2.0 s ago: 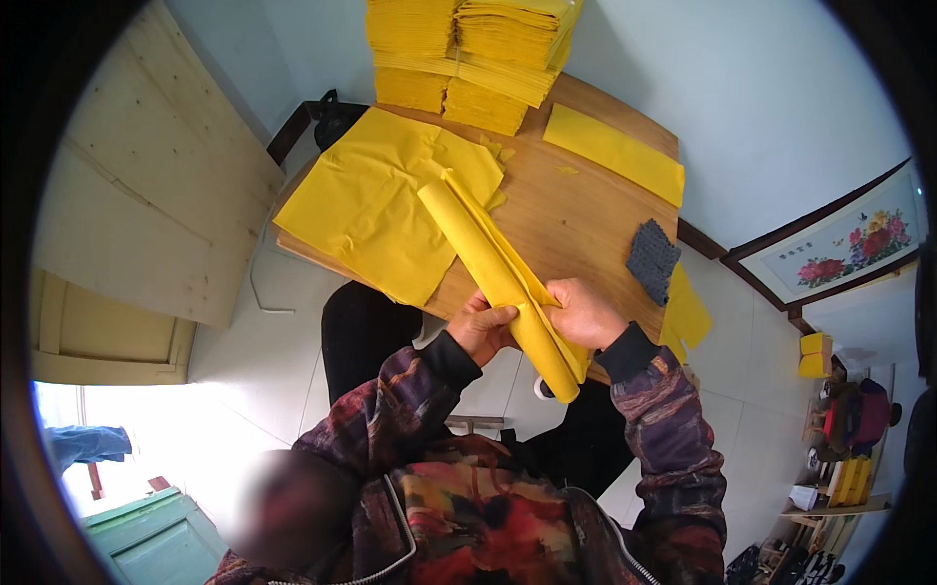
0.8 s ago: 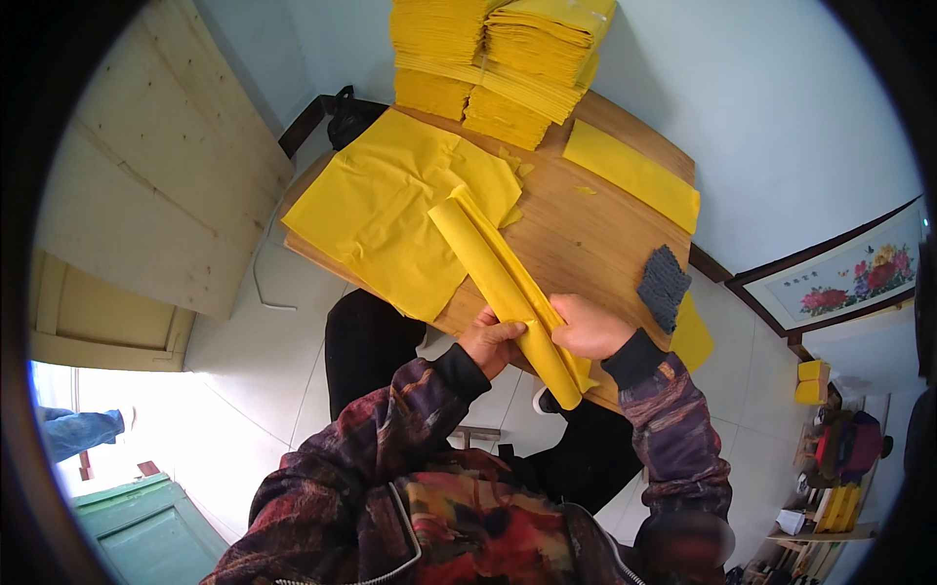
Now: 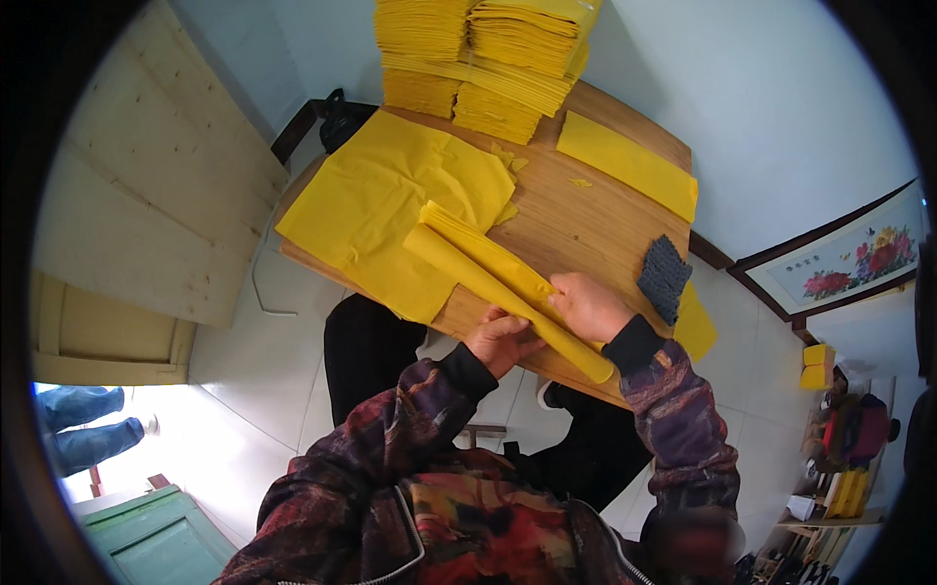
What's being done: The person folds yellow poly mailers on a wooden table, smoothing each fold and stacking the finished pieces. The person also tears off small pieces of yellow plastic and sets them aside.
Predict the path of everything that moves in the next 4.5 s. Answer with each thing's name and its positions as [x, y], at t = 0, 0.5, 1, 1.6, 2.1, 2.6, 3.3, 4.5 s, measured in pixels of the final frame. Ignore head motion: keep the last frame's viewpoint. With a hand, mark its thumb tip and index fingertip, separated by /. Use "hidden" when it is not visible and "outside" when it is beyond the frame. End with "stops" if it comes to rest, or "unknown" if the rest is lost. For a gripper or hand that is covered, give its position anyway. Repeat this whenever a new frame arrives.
yellow sheet with clipped corners: [505, 290] [523, 243] [516, 258] stops
left hand: [521, 318]/[528, 296] [524, 381]/[531, 370] [466, 267]/[465, 238] [457, 327]/[461, 294] [449, 340]/[460, 292] [502, 389]/[530, 344] [488, 378]/[524, 344] [483, 346]/[515, 322]
right hand: [549, 298]/[558, 299] [561, 231]/[565, 232] [566, 234]/[574, 236] [564, 197]/[559, 195] [562, 190]/[560, 189] [559, 193]/[560, 188] [570, 278]/[571, 263] [535, 381]/[551, 332]

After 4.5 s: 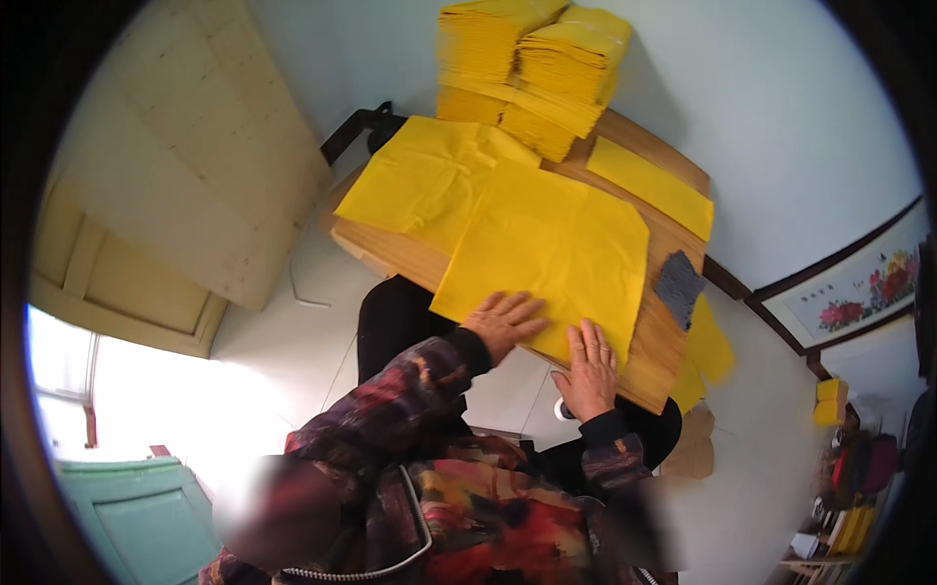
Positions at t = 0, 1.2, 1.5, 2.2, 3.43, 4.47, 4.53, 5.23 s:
yellow sheet with clipped corners: [548, 260] [556, 248] stops
left hand: [511, 338]/[542, 316] [464, 254]/[459, 255] [463, 253]/[447, 258] [467, 254]/[457, 252] [457, 247]/[448, 244] [458, 247]/[454, 241] [456, 247]/[454, 240] [520, 316]/[529, 274]
right hand: [556, 375]/[573, 328] [622, 327]/[622, 321] [623, 312]/[627, 315] [623, 308]/[630, 312] [620, 303]/[632, 309] [573, 317]/[620, 304] [573, 318]/[620, 304] [561, 316]/[605, 297]

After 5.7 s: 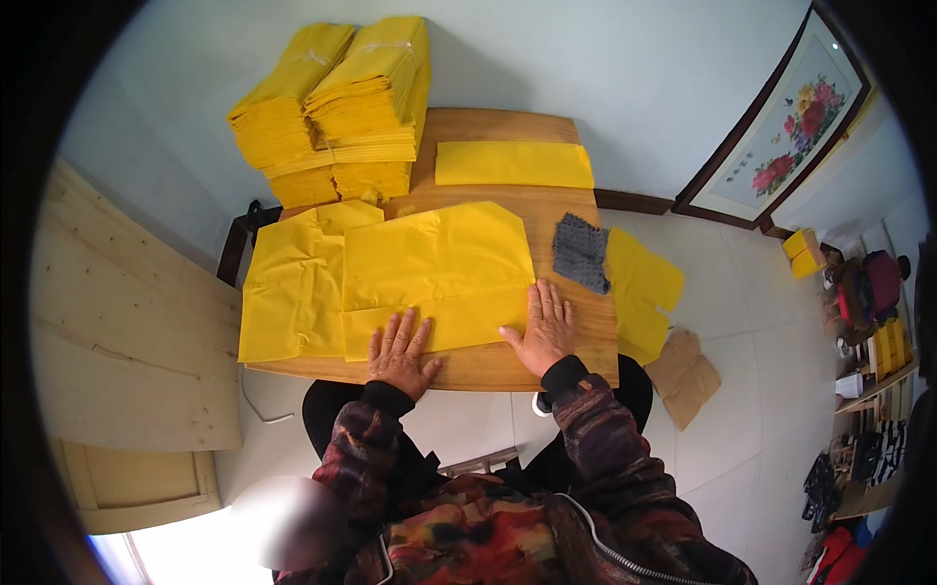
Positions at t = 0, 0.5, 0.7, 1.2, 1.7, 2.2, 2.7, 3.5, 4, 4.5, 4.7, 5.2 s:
pile of wrinkled yellow sheets: [300, 284] [300, 284] [300, 284] [300, 284] [300, 284] [300, 284] [295, 308] [275, 302] [267, 311] stops
left hand: [437, 362]/[426, 320] [438, 359]/[428, 319] [442, 359]/[431, 320] [394, 352]/[374, 315] [400, 359]/[374, 317] [416, 389]/[393, 341] [322, 342]/[300, 317] [353, 343]/[336, 311] [374, 363]/[357, 337] [381, 353]/[381, 336] [388, 348]/[389, 333] [411, 346]/[410, 339]
right hand: [503, 328]/[535, 287] [437, 365]/[448, 320] [483, 342]/[506, 294] [454, 356]/[473, 306] [511, 338]/[539, 293] [465, 404]/[461, 372] [454, 372]/[447, 336] [448, 343]/[438, 324] [444, 339]/[437, 322] [446, 335]/[439, 321] [443, 335]/[436, 321] [479, 324]/[459, 324]

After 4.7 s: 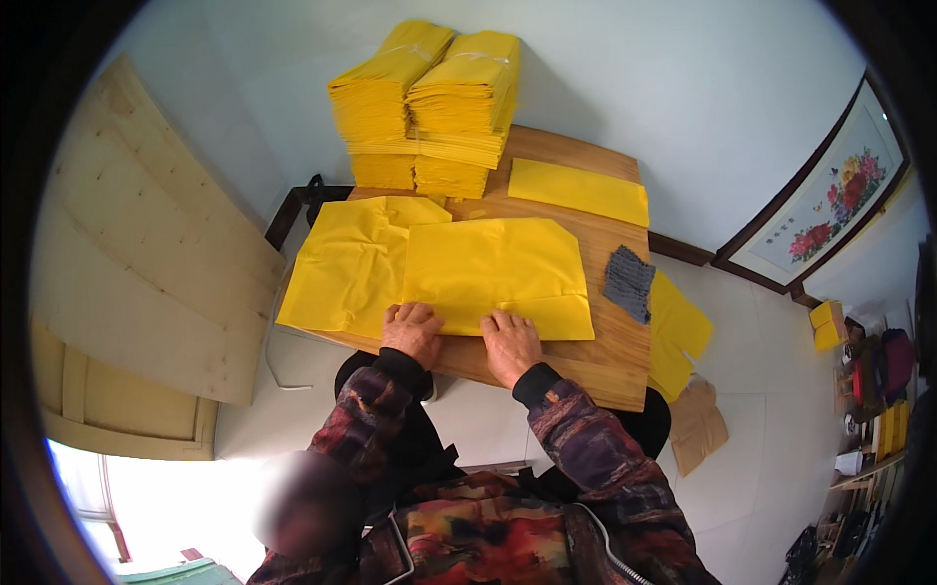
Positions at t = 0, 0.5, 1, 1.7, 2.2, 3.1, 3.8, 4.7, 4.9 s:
yellow sheet with clipped corners: [496, 278] [504, 283] [523, 345] [520, 326] [515, 329] [513, 337] [513, 335] [520, 340] [517, 343]
gray knitted cloth: [628, 282] [628, 282] [628, 282] [628, 282] [628, 282] [631, 254] [634, 261] stops
left hand: [436, 336]/[440, 322] [464, 336]/[464, 330] [463, 422]/[467, 395] unknown
right hand: [491, 334]/[487, 320] [529, 329]/[509, 326] [576, 342]/[563, 335] [554, 284]/[546, 275] [556, 304]/[559, 273] [630, 284]/[631, 271] [558, 374]/[557, 352] [589, 404]/[586, 381] [595, 400]/[591, 382]

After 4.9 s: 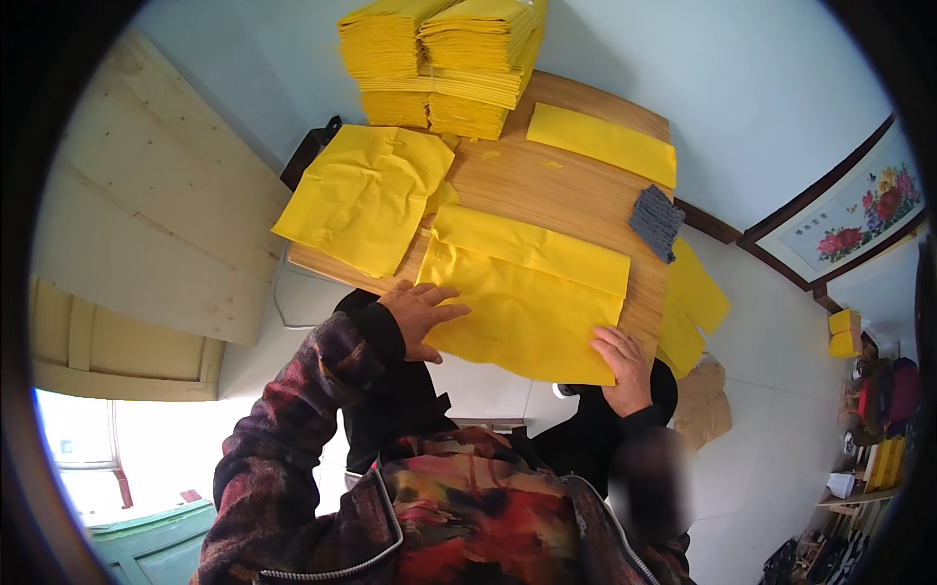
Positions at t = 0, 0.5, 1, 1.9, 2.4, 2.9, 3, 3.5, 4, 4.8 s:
left hand: [433, 353]/[460, 310] [453, 273]/[467, 252] [423, 284]/[446, 267] [433, 297]/[439, 282] [437, 263]/[425, 269] [433, 266]/[421, 262] [430, 267]/[419, 259] [433, 268]/[423, 257] [439, 267]/[426, 257] [508, 319]/[520, 290]
right hand: [599, 364]/[597, 344] [606, 365]/[602, 346] [610, 353]/[606, 342] [617, 331]/[618, 328] [618, 306]/[622, 316] [620, 301]/[625, 309] [619, 299]/[624, 308] [616, 296]/[632, 286] [563, 301]/[578, 274] [557, 296]/[577, 267]

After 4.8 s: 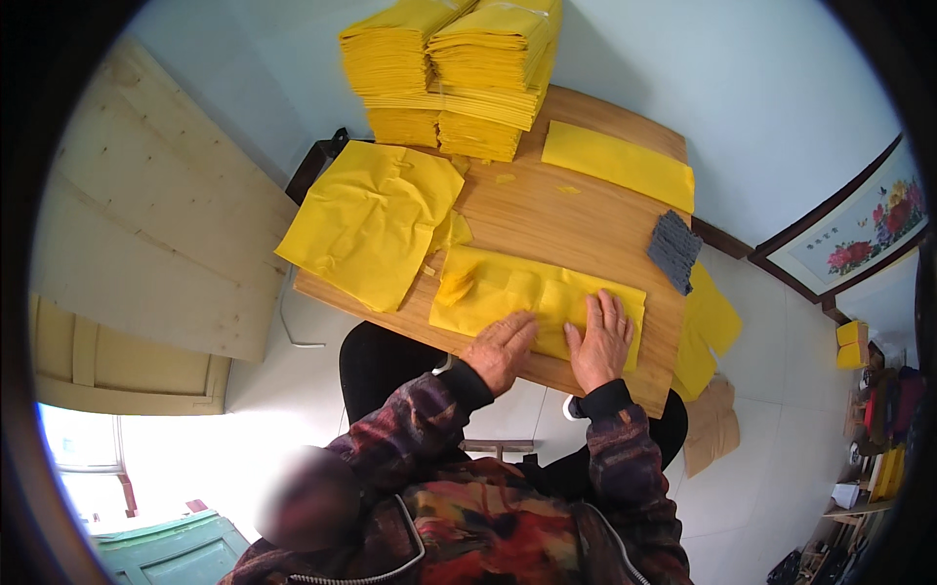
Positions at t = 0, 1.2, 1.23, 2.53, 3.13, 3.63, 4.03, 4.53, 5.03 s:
left hand: [522, 353]/[535, 324] [488, 307]/[471, 262] [488, 307]/[471, 262] [500, 302]/[487, 258] [490, 302]/[481, 257] [494, 303]/[486, 260] [500, 302]/[488, 260] [541, 325]/[542, 285] [487, 302]/[482, 260]
right hand: [572, 328]/[592, 298] [510, 315]/[525, 280] [516, 314]/[532, 279] [571, 311]/[590, 273] [557, 315]/[576, 286] [633, 302]/[642, 295] [560, 319]/[575, 286] [559, 319]/[575, 285] [579, 322]/[609, 288]

